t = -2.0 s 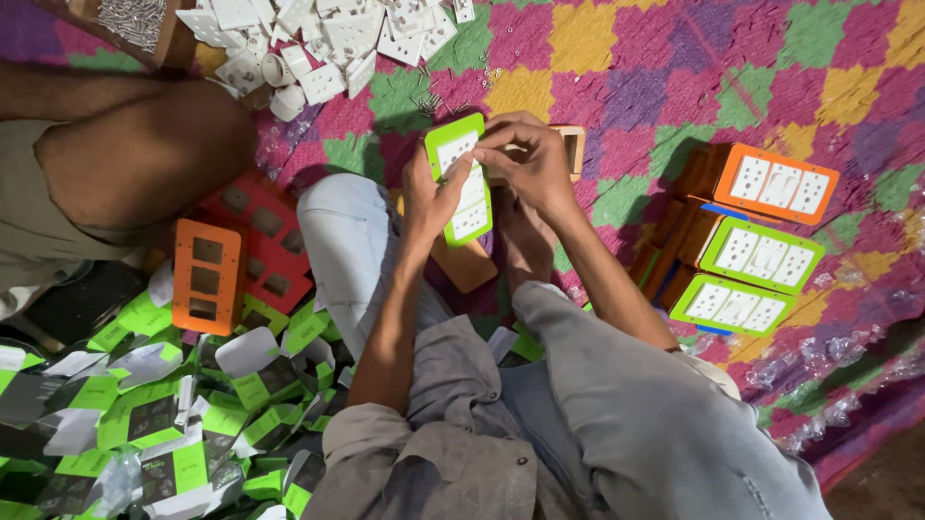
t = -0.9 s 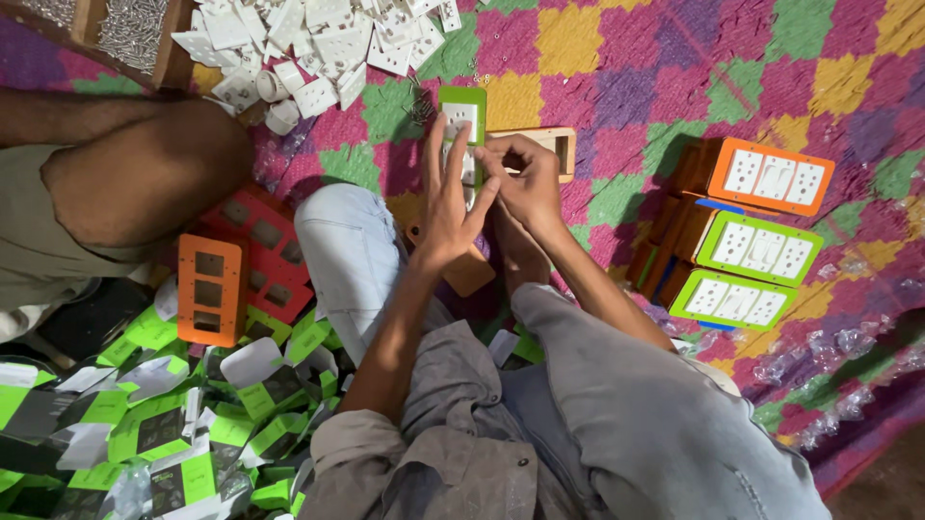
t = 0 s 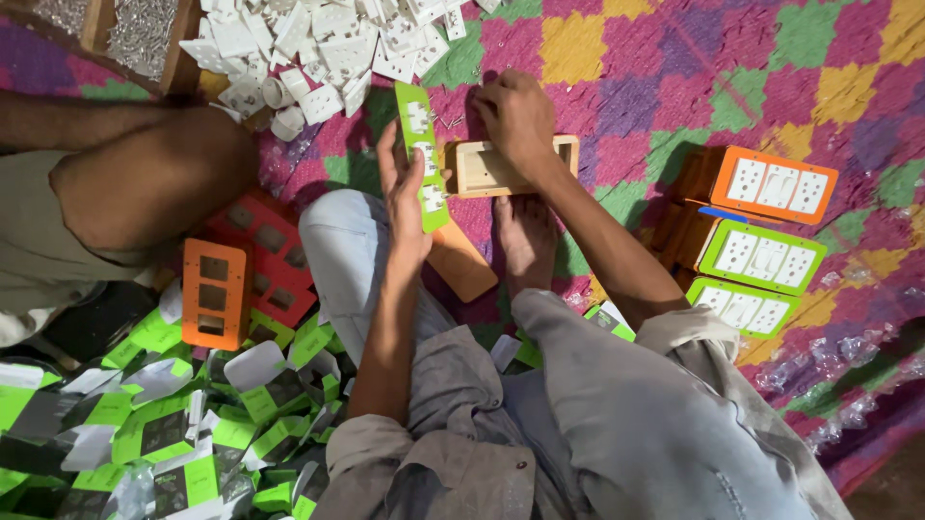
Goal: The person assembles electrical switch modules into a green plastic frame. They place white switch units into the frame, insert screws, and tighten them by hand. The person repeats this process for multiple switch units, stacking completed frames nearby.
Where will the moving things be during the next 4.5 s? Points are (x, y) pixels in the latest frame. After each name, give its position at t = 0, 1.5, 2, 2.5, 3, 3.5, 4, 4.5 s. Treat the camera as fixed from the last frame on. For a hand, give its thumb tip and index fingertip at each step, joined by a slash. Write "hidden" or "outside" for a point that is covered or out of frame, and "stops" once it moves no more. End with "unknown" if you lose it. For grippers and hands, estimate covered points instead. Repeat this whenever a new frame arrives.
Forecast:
green plastic frame with white switch modules: (422, 156) (461, 155) (464, 159) (460, 172) stops
left hand: (417, 152)/(396, 120) (469, 163)/(463, 126) (472, 165)/(470, 130) (466, 162)/(465, 129) stops
right hand: (479, 105)/(482, 95) (489, 143)/(480, 132) (489, 140)/(485, 131) (491, 139)/(486, 130) (484, 138)/(488, 128) stops

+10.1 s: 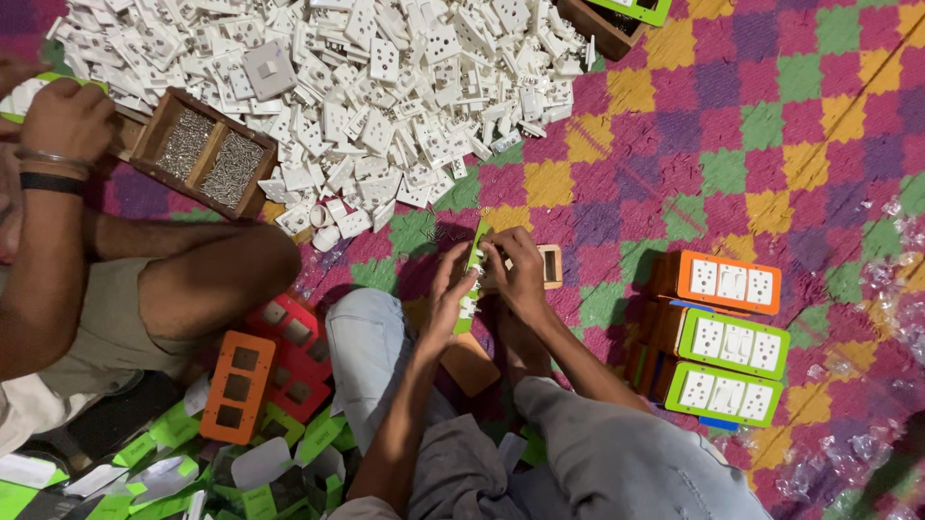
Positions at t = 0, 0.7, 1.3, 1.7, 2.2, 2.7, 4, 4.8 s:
right hand: (484, 247)/(487, 240) (483, 248)/(486, 240) (488, 250)/(489, 240) (496, 260)/(493, 241) (494, 248)/(495, 241) (494, 249)/(493, 240) (493, 266)/(495, 247) (493, 251)/(502, 232)

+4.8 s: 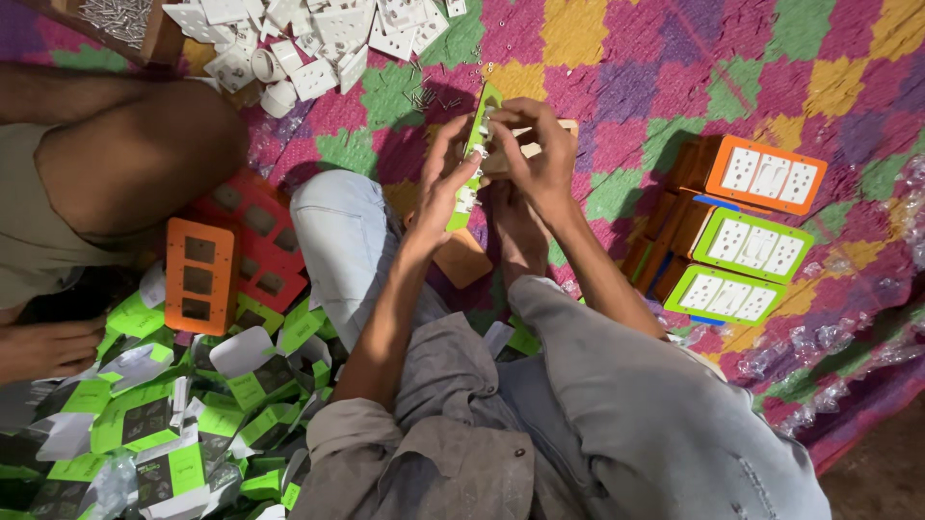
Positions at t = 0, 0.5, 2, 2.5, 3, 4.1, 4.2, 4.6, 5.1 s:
right hand: (497, 126)/(511, 102) (492, 127)/(511, 92) (491, 126)/(495, 121) (491, 125)/(496, 116) (492, 124)/(493, 109) (492, 129)/(497, 116) (492, 128)/(497, 116) (495, 125)/(501, 116) (500, 120)/(508, 109)

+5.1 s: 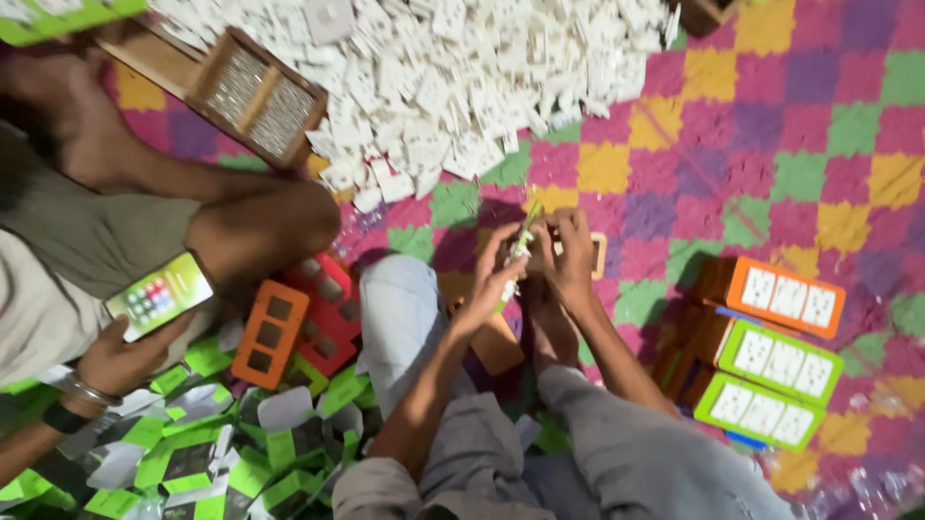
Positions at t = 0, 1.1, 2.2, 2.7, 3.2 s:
right hand: (539, 228)/(546, 220) (531, 230)/(538, 224) (542, 219)/(543, 198) (555, 215)/(545, 205) (557, 218)/(550, 210)

